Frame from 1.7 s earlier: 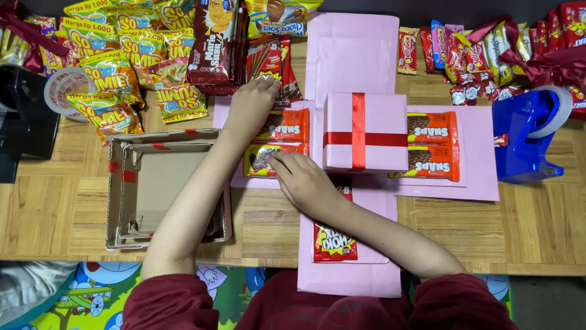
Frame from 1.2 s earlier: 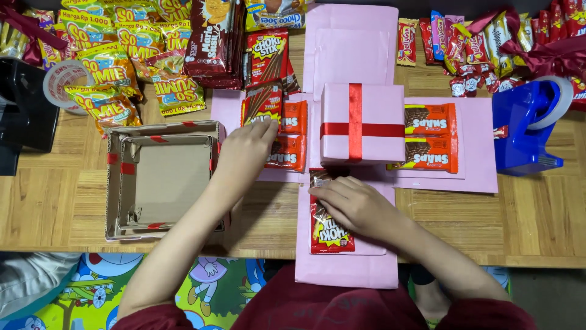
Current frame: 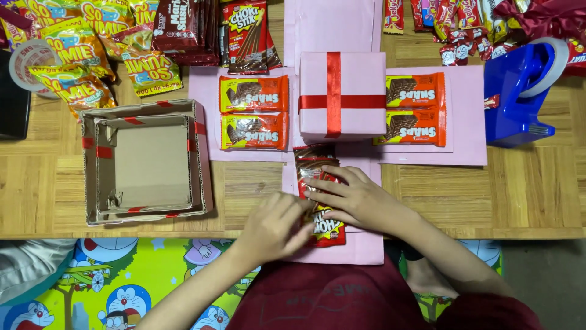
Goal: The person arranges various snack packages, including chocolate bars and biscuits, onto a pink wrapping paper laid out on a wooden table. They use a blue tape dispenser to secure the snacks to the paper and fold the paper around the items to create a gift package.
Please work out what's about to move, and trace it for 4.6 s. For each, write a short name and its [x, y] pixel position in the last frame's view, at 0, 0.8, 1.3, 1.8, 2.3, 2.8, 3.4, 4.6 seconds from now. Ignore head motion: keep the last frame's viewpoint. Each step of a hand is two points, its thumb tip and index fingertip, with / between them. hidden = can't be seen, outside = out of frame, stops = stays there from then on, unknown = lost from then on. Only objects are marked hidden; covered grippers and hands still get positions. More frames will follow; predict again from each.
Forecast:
red Choki Stix packet: [321, 202] [361, 189] [355, 192] stops
strip of clear tape: hidden hidden hidden hidden hidden [522, 129] [522, 140] [382, 163]
left hand: [314, 226]/[310, 204] [316, 192]/[322, 160] [306, 197]/[315, 162] [307, 198]/[315, 163] [387, 189]/[384, 177] [458, 150]/[489, 132] [486, 145]/[513, 123] [327, 176]/[331, 170]
right hand: [322, 215]/[309, 192] [363, 195]/[353, 177] [352, 197]/[342, 179] [350, 196]/[340, 177] [445, 137]/[441, 123] [530, 128]/[531, 127] [530, 142]/[534, 144] [400, 168]/[394, 164]

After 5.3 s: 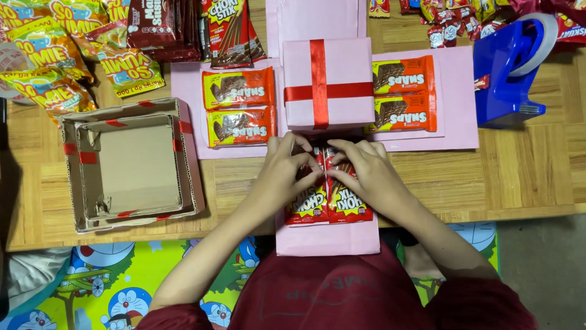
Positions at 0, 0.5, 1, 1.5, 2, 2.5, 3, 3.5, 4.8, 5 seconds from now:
strip of clear tape: hidden hidden hidden hidden hidden hidden [514, 101] [520, 117] [375, 129] [367, 141]
left hand: [321, 174]/[313, 170] [317, 173]/[310, 171] [318, 173]/[307, 172] [319, 175]/[310, 171] [318, 173]/[305, 161] [362, 179]/[357, 168] [442, 153]/[457, 134] [480, 138]/[514, 104] [358, 194]/[358, 150] [359, 193]/[360, 149]
right hand: [330, 173]/[330, 142] [333, 174]/[338, 171] [333, 172]/[341, 170] [330, 170]/[341, 168] [330, 169]/[342, 169] [428, 129]/[445, 130] [521, 98]/[522, 103] [526, 120]/[527, 122] [388, 165]/[384, 133] [375, 169]/[375, 143]

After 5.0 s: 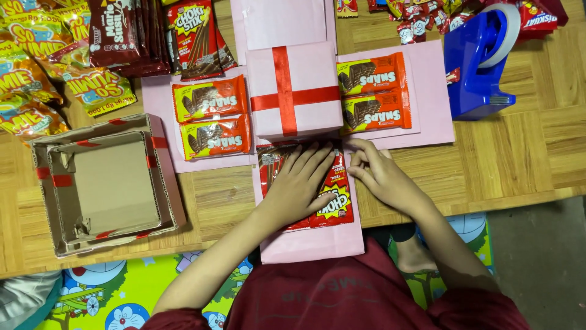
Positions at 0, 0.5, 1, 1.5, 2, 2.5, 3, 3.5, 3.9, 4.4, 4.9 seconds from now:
strip of clear tape: [341, 142] [342, 161] [343, 164] [347, 170] stops
left hand: [336, 194]/[334, 151] [336, 195]/[334, 153] [334, 195]/[332, 154] [353, 234]/[351, 201] [359, 214]/[351, 215] stops
right hand: [350, 169]/[349, 144] [342, 174]/[349, 152] [346, 175]/[351, 161] [353, 175]/[353, 166] [345, 179]/[349, 175] [339, 181]/[352, 175] [337, 185]/[348, 177] [342, 182]/[342, 174] [344, 183]/[345, 176] [347, 179]/[351, 175] [351, 181]/[347, 170]

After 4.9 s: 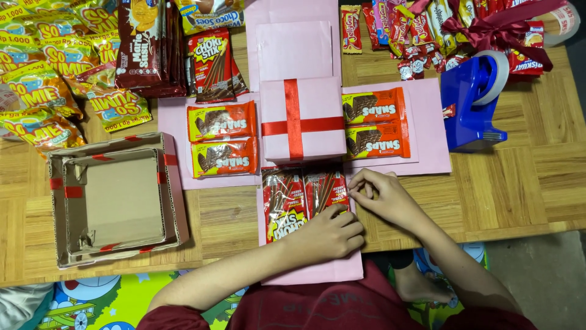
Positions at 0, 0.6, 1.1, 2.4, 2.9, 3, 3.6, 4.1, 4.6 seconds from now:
left hand: [364, 233]/[355, 238] [361, 235]/[358, 236] [362, 233]/[359, 233] [360, 232]/[361, 234] [359, 231]/[360, 233] [358, 231]/[359, 233] [360, 231]/[356, 235] [400, 201]/[397, 191] [447, 156]/[474, 128]
right hand: [355, 199]/[352, 189] [351, 198]/[351, 196] [352, 197]/[352, 198] [352, 196]/[362, 198] [357, 202]/[357, 198] [352, 207]/[351, 204] [359, 203]/[360, 206] [487, 121]/[492, 124] [494, 126]/[489, 132]

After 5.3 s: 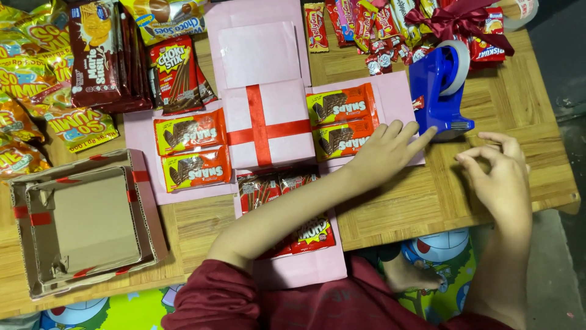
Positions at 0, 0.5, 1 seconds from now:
strip of clear tape: [451, 158] [323, 175] [239, 189]
left hand: [410, 143]/[433, 121] [288, 217]/[291, 211] [235, 201]/[234, 193]
right hand: [460, 160]/[463, 160] [345, 179]/[331, 174] [249, 199]/[240, 180]

